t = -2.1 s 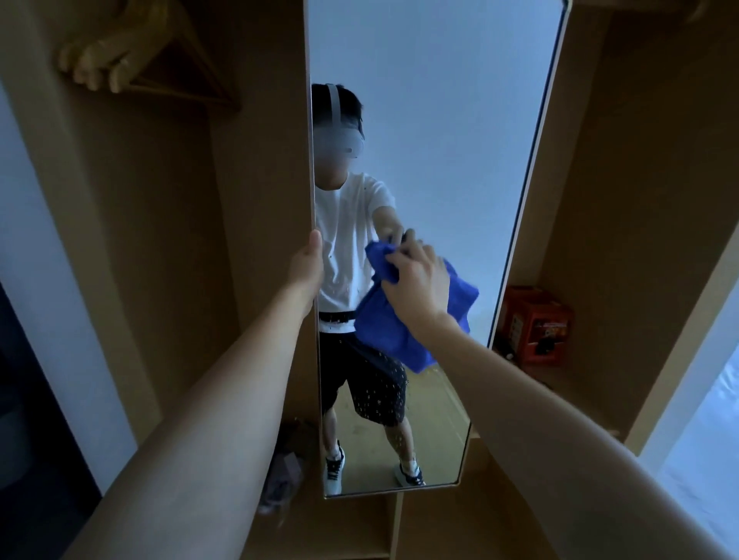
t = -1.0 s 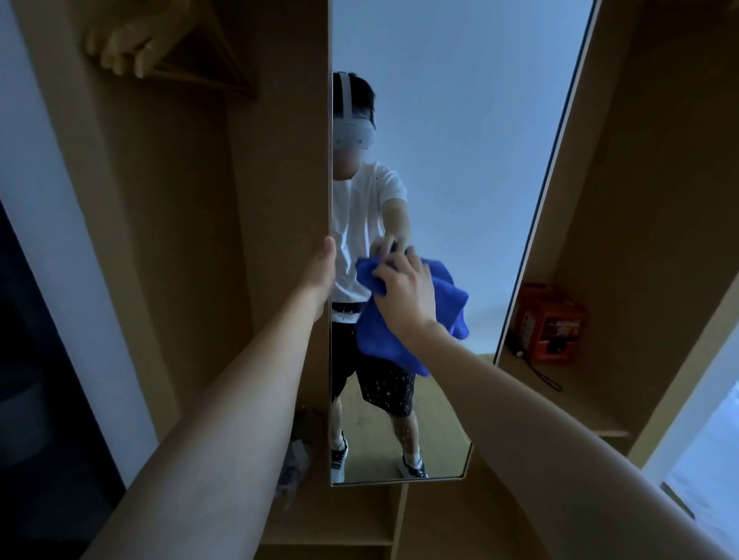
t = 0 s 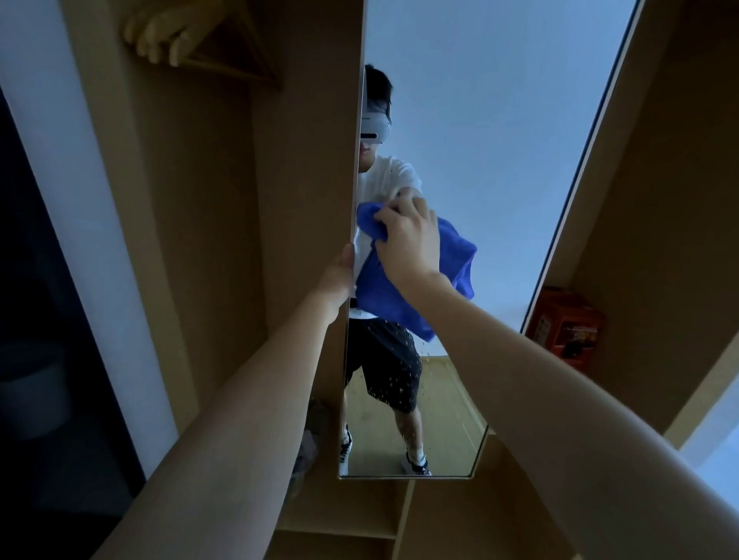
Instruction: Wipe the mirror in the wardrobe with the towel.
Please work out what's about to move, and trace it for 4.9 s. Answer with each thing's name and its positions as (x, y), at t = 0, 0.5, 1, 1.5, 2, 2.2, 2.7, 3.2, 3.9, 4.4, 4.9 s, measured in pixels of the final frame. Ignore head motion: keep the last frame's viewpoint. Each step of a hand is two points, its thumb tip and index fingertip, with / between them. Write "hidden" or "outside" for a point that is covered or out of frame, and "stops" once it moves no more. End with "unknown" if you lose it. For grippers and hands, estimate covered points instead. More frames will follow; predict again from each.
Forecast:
blue towel: (413, 269) (410, 241) (405, 252) (413, 323) (410, 346) (403, 307) (406, 310) (399, 334) (400, 332) (399, 338) (416, 329)
left hand: (350, 242)/(357, 252) (352, 251)/(367, 262) (345, 257)/(359, 266) (345, 261)/(349, 271) (347, 259)/(350, 274) (347, 256)/(358, 273) (348, 260)/(349, 276) (348, 258)/(354, 286) (349, 258)/(357, 295) (350, 261)/(354, 300) (347, 274)/(352, 287)
right hand: (393, 242)/(382, 232) (384, 209)/(376, 191) (391, 227)/(381, 209) (395, 292)/(382, 285) (391, 323)/(377, 315) (387, 281)/(377, 266) (395, 289)/(386, 272) (391, 308)/(382, 294) (383, 310)/(375, 296) (394, 320)/(383, 304) (415, 303)/(402, 286)

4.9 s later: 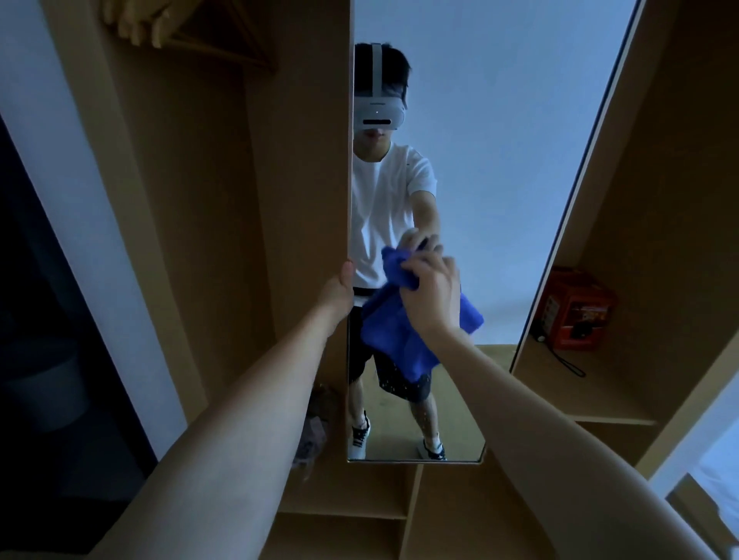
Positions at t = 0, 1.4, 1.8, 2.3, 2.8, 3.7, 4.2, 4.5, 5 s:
blue towel: (418, 313) (451, 316) (457, 283) (472, 301) (468, 314) (486, 332) (493, 312) (497, 308) (503, 303)
left hand: (345, 259)/(352, 273) (347, 257)/(353, 285) (346, 257)/(350, 289) (348, 256)/(353, 283) (345, 240)/(338, 236) (346, 238)/(341, 243) (350, 246)/(344, 251) (350, 250)/(343, 254) (352, 262)/(352, 266)
right hand: (416, 286)/(402, 270) (439, 296)/(428, 287) (454, 253)/(442, 237) (461, 271)/(445, 257) (458, 282)/(446, 268) (466, 320)/(459, 310) (478, 291)/(471, 282) (489, 279)/(479, 265) (492, 275)/(484, 261)

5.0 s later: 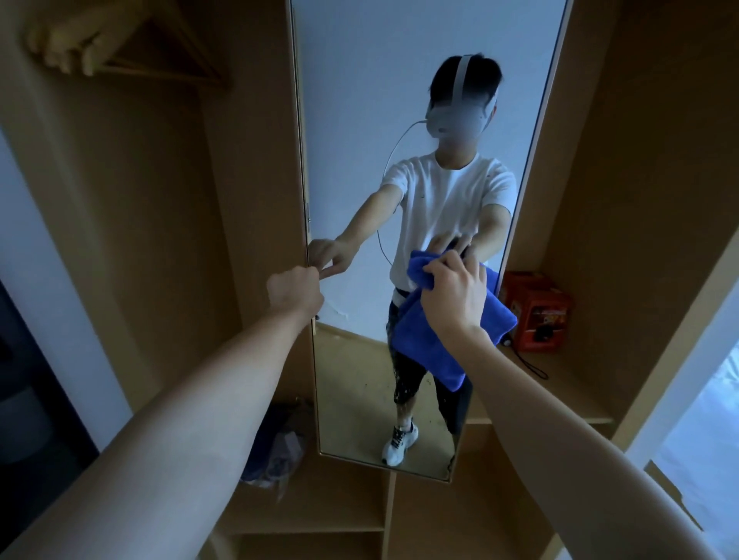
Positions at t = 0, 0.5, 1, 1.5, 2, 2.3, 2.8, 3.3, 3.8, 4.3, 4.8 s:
blue towel: (453, 318) (466, 303) (483, 311) (498, 316) (493, 350) (507, 283) (506, 287) (495, 311) (459, 330) (414, 311) (384, 352)
left hand: (308, 281)/(308, 285) (355, 291)/(347, 302) (388, 303)/(380, 310) (418, 304)/(412, 312) (441, 307)/(434, 316) (441, 305)/(431, 317) (445, 314)/(427, 322) (410, 320)/(404, 329) (359, 324)/(355, 334) (324, 328)/(325, 338) (285, 325)/(287, 330)
right hand: (442, 290)/(433, 277) (463, 276)/(456, 264) (475, 283)/(463, 269) (492, 289)/(477, 273) (488, 322)/(476, 306) (506, 252)/(498, 238) (507, 262)/(499, 247) (491, 282)/(481, 265) (446, 298)/(434, 287) (408, 287)/(395, 270) (378, 333)/(368, 320)

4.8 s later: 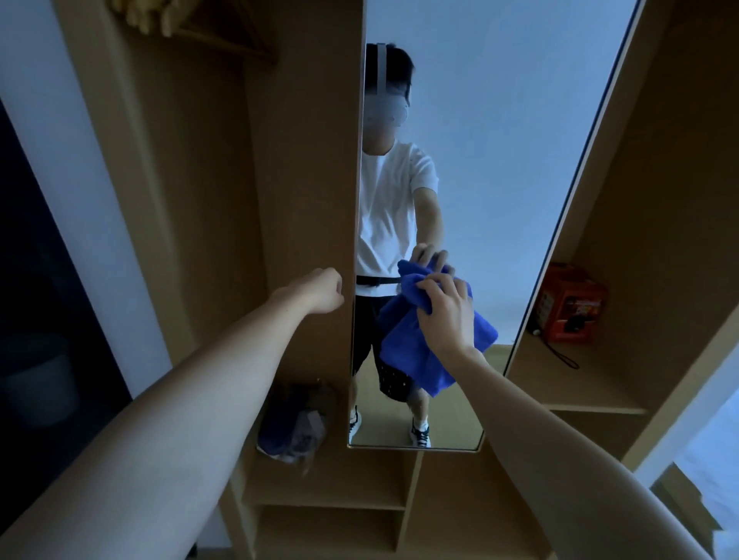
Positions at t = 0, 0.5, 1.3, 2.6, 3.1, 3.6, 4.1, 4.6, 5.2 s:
blue towel: (434, 327) (401, 292) (394, 332) (385, 344) (404, 355) (418, 363) (421, 344) (434, 343) (446, 364)
left hand: (336, 296)/(338, 302) (360, 230)/(352, 225) (361, 227)/(355, 228) (362, 231)/(360, 242) (359, 239)/(360, 247) (356, 250)/(356, 255) (356, 254)/(353, 258) (356, 261)/(355, 264) (355, 270)/(355, 275)
right hand: (429, 308)/(419, 295) (391, 275)/(384, 257) (377, 322)/(368, 310) (384, 325)/(376, 310) (396, 337)/(387, 324) (403, 343)/(395, 329) (399, 338)/(391, 327) (413, 334)/(406, 324) (426, 351)/(418, 340)

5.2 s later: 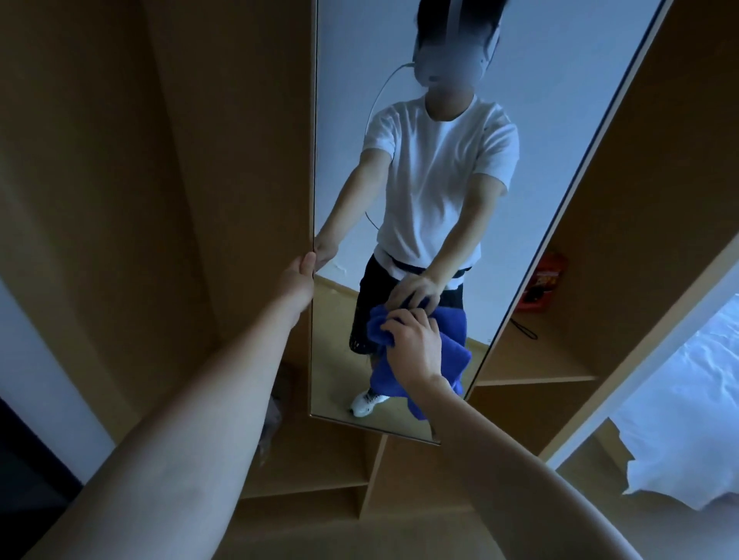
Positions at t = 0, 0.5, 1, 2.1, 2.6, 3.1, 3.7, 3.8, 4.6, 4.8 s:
blue towel: (418, 356) (425, 356) (433, 349) (483, 361) (498, 344) (518, 316) (511, 327) (500, 349) (417, 339) (396, 325)
tall framed mirror: (450, 164) (442, 170) (443, 168) (435, 159) (430, 159) (433, 158) (435, 164) (436, 165) (436, 154) (434, 154)
left hand: (308, 250)/(308, 254) (308, 262)/(305, 265) (311, 278)/(306, 292) (401, 325)/(400, 334) (429, 314)/(425, 325) (444, 305)/(439, 316) (434, 308)/(430, 320) (429, 314)/(425, 327) (292, 318)/(290, 293) (311, 308)/(300, 296)
right hand: (395, 342)/(386, 330) (403, 339)/(392, 329) (412, 330)/(402, 319) (462, 343)/(450, 334) (484, 324)/(475, 314) (514, 292)/(504, 275) (501, 307)/(490, 295) (486, 331)/(473, 320) (406, 324)/(391, 309) (378, 312)/(367, 295)

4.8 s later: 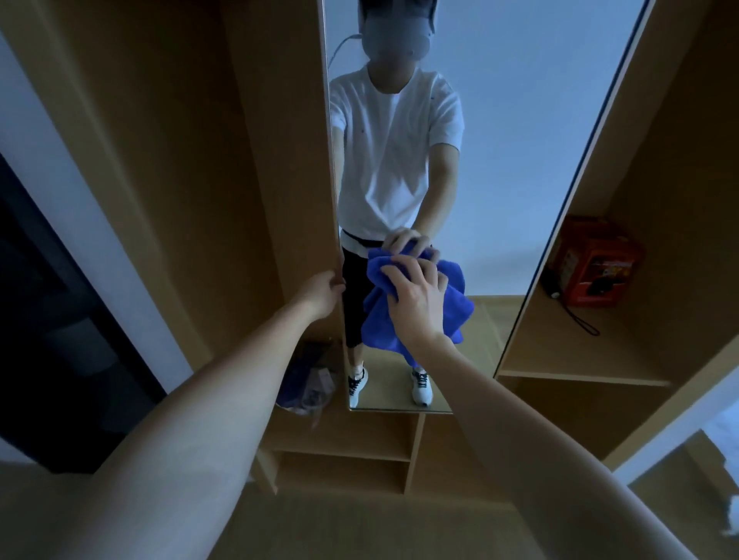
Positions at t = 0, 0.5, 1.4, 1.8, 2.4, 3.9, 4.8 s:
blue towel: (416, 303) (374, 299) (394, 326) (388, 305) (383, 301) (373, 332) (381, 339)
tall framed mirror: (460, 139) (469, 145) (467, 144) (466, 147) (463, 149) (461, 175) (459, 201)
left hand: (341, 284)/(335, 274) (337, 284)/(340, 286) (343, 257)/(341, 256) (348, 242)/(336, 234) (344, 242)/(345, 258) (343, 262)/(351, 266) (340, 279)/(341, 280)
right hand: (399, 289)/(389, 274) (370, 291)/(358, 271) (376, 321)/(366, 305) (371, 300)/(360, 282) (361, 295)/(352, 281) (365, 319)/(358, 300) (364, 346)/(361, 316)

